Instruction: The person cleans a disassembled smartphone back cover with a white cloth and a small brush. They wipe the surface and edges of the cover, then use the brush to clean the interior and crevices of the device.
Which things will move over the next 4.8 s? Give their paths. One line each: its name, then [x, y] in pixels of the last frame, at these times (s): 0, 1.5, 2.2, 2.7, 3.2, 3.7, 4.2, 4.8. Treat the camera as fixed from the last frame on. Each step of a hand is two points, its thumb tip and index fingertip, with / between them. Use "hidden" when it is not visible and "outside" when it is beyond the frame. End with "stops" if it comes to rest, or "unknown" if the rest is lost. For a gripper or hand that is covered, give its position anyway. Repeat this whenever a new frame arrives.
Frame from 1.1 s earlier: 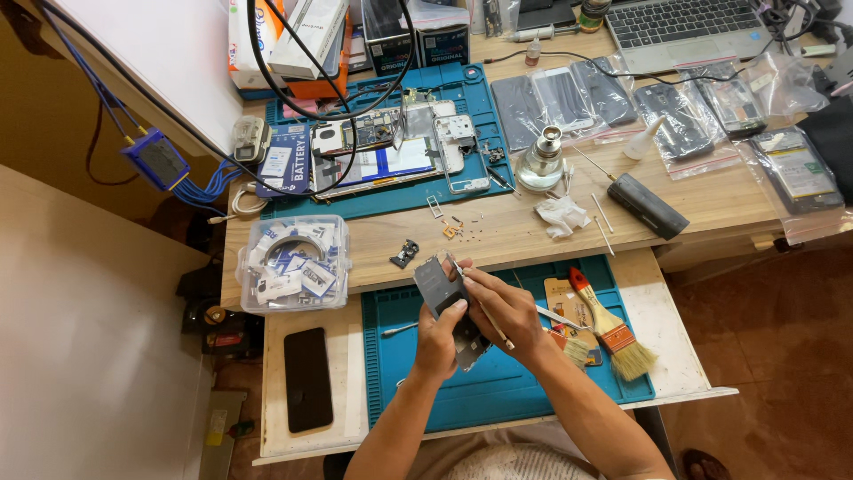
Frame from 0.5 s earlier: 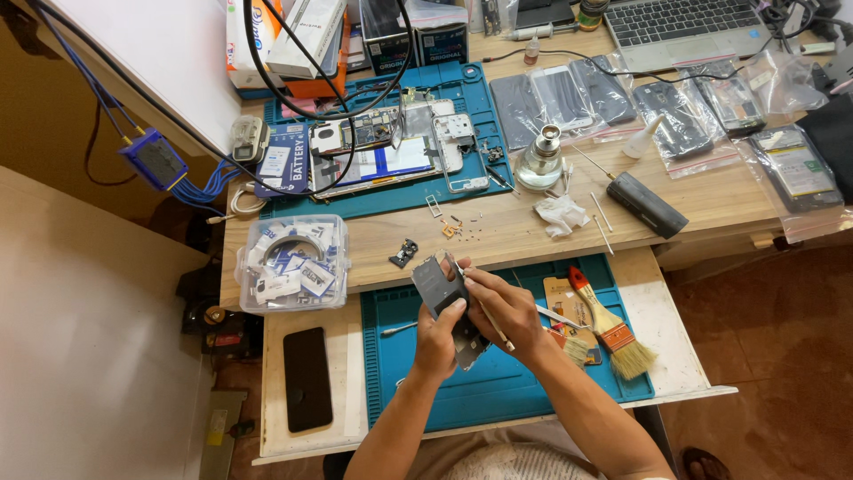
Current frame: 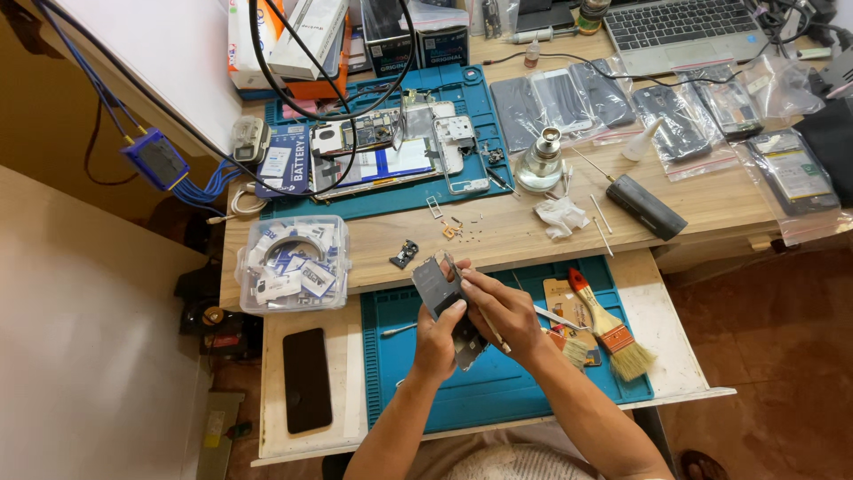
left hand: [463, 300]/[452, 260] [471, 300]/[465, 262] [469, 302]/[468, 266] [469, 302]/[456, 261] [470, 302]/[458, 259] [470, 302]/[457, 258] [471, 304]/[473, 270] [474, 301]/[482, 275]

